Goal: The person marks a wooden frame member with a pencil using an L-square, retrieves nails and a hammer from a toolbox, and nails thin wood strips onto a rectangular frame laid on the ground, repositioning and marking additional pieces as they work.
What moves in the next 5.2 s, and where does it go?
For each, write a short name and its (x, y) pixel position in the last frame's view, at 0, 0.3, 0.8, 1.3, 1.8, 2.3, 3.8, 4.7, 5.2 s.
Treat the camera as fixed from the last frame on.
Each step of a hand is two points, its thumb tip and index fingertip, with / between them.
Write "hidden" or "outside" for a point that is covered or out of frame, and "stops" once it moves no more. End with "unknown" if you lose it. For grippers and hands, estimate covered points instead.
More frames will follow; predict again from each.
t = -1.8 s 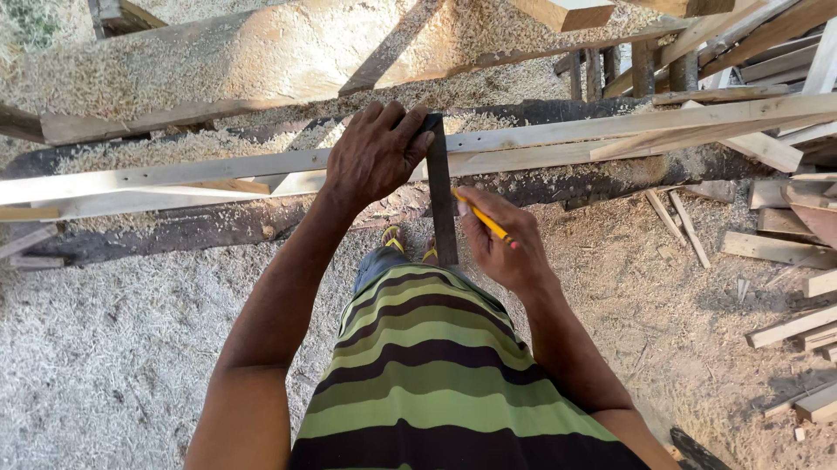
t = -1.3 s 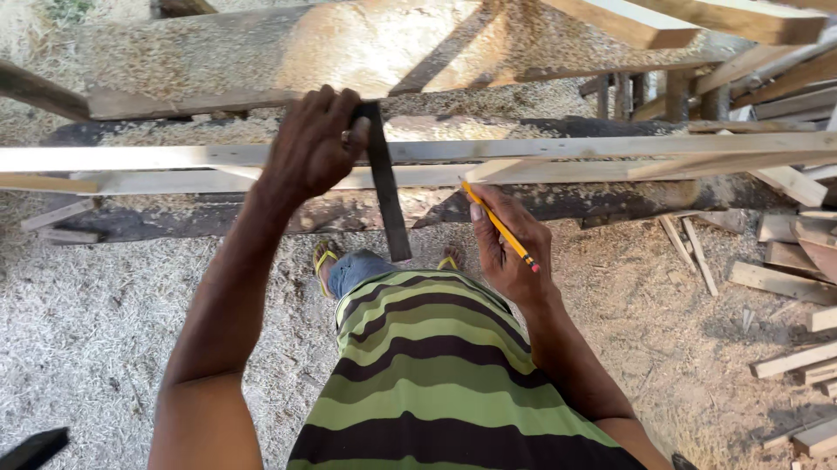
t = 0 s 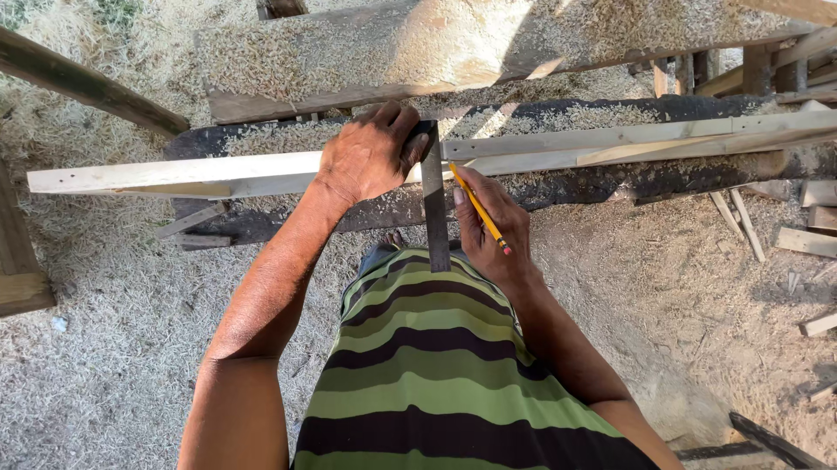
dark metal L-square: (433, 193) (433, 192) (433, 193) (432, 191) (456, 190) (662, 330) outside outside outside
yellow pencil: (480, 209) (477, 207) (470, 200) (476, 213) (521, 222) (660, 321) outside outside outside
left hand: (422, 140)/(411, 124) (421, 139)/(411, 123) (423, 140)/(414, 125) (424, 138)/(413, 126) (447, 158)/(436, 138) (650, 311)/(652, 289) outside outside outside
right hand: (458, 191)/(462, 168) (456, 190)/(460, 166) (452, 183)/(454, 159) (454, 192)/(451, 185) (506, 213)/(504, 212) (621, 328)/(668, 316) outside outside outside

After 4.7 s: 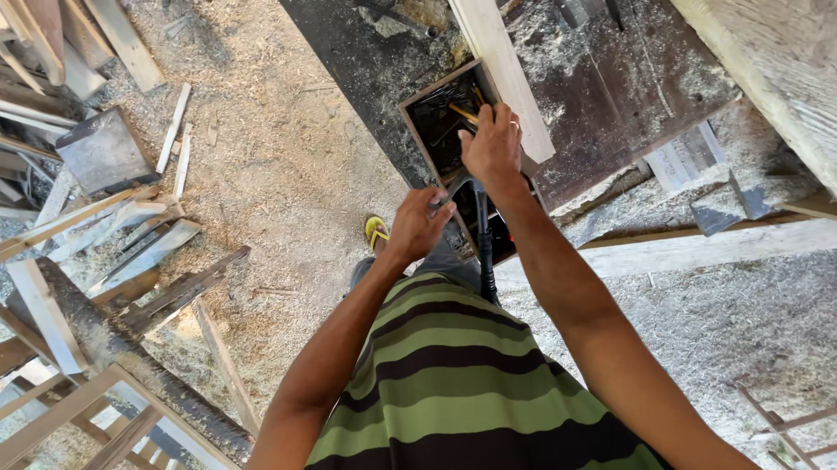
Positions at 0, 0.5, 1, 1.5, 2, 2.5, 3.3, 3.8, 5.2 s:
dark metal L-square: (479, 127) (501, 142) stops
yellow pencil: (464, 114) (484, 117) stops
rectangular wooden frame with rungs: (92, 424) (92, 424) (92, 424) (92, 424) (92, 424) (92, 424) outside outside outside
left hand: (454, 204)/(444, 192) (403, 208)/(403, 202) (322, 295)/(318, 287) (270, 466)/(270, 456) outside outside outside outside outside
right hand: (458, 126)/(481, 103) (386, 205)/(389, 193) (281, 307)/(273, 293) outside outside outside outside outside outside

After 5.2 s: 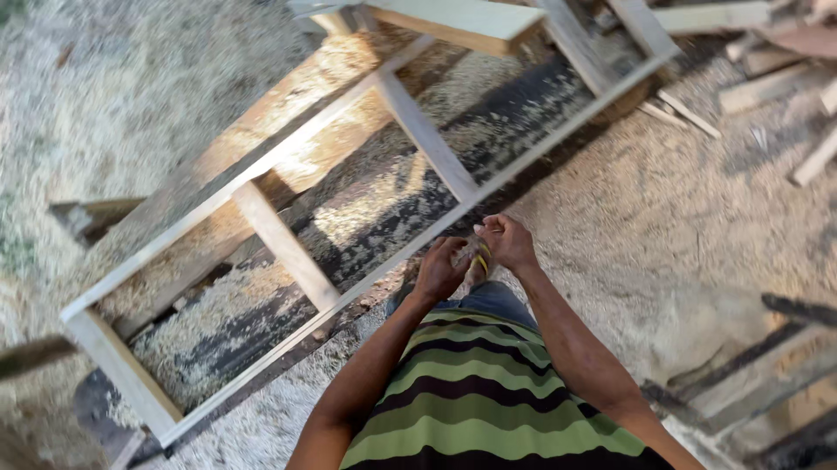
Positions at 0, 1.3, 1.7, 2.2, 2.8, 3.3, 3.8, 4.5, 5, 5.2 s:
left hand: (474, 252)/(466, 239) outside outside outside outside outside outside outside outside outside
right hand: (471, 224)/(483, 217) outside outside outside outside outside outside outside outside outside

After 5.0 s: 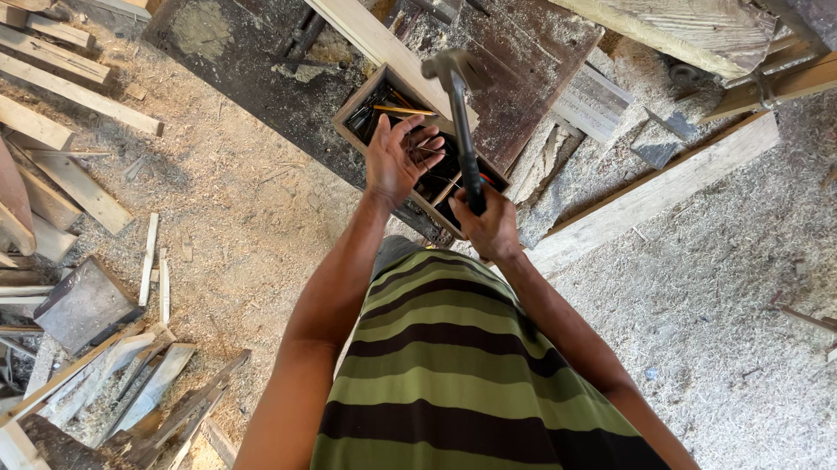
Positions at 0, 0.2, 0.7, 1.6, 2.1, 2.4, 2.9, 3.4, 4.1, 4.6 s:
black claw hammer: (463, 134) (434, 112) (410, 115) (453, 121) (448, 123) (455, 131) (457, 130) (449, 129) (445, 121) (399, 72)
bunch of nails: (415, 150) (423, 158) (408, 163) (362, 117) hidden hidden hidden (383, 127) stops
left hand: (379, 115)/(424, 113) (385, 133)/(429, 122) (368, 143)/(404, 130) (355, 90)/(364, 73) (395, 132)/(393, 138) (402, 128)/(403, 138) (407, 138)/(396, 131) (392, 113)/(393, 118) (384, 94)/(395, 107) (375, 98)/(387, 109)
right hand: (457, 201)/(460, 202) (432, 180)/(436, 179) (414, 174)/(423, 173) (440, 179)/(448, 186) (440, 187)/(448, 194) (445, 193)/(455, 199) (445, 189)/(457, 197) (440, 189)/(448, 197) (438, 181)/(443, 175) (395, 133)/(404, 127)

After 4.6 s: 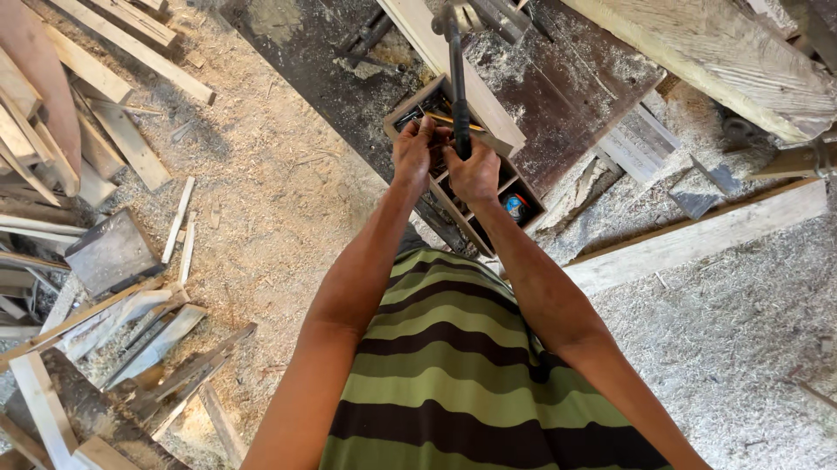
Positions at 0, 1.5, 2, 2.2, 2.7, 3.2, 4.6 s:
black claw hammer: (458, 85) (258, 234) (134, 427) (118, 463) (55, 467) (27, 439) (87, 434)
bunch of nails: (433, 137) (315, 286) (237, 413) (214, 440) (161, 413) hidden hidden
left hand: (428, 105)/(437, 118) (303, 276)/(312, 279) (205, 420)/(227, 417) (193, 445)/(206, 436) (152, 403)/(151, 401) outside (85, 457)/(84, 452)
right hand: (442, 142)/(451, 138) (300, 282)/(312, 277) (202, 429)/(210, 418) (180, 454)/(188, 442) (103, 447)/(111, 435) (47, 433)/(72, 412) (99, 426)/(129, 412)

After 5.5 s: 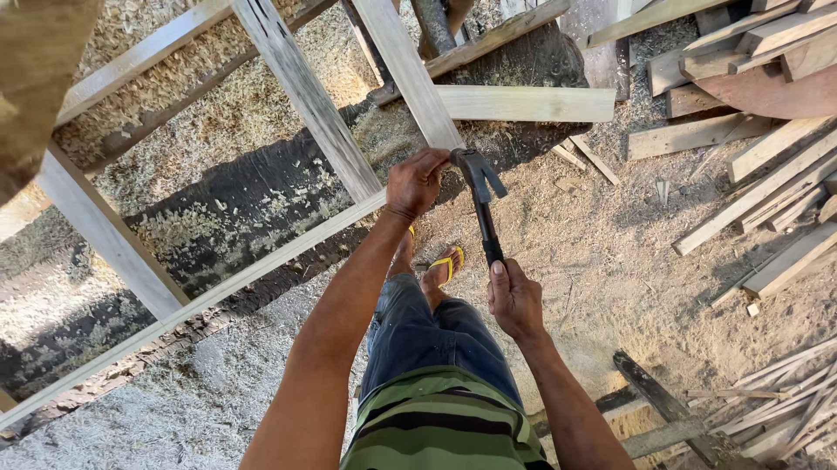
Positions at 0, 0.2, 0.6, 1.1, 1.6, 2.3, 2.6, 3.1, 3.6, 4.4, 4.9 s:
black claw hammer: (484, 215) (493, 217) (482, 223) (479, 222) (516, 226) (528, 247) (482, 219) (492, 219) (529, 246) (494, 218) (484, 217)
left hand: (453, 154)/(456, 150) (452, 156)/(456, 152) (446, 156)/(456, 152) (446, 157)/(459, 150) (467, 173)/(453, 151) (459, 157)/(457, 154) (455, 157)/(457, 151) (462, 164)/(457, 155) (458, 158)/(457, 151) (457, 161)/(458, 154) (453, 164)/(457, 149)
right hand: (496, 264)/(489, 279) (505, 269)/(496, 284) (494, 265)/(491, 282) (494, 267)/(492, 284) (504, 282)/(506, 287) (528, 293)/(513, 278) (495, 259)/(497, 269) (500, 263)/(493, 278) (523, 277)/(506, 278) (506, 265)/(502, 284) (499, 255)/(501, 268)

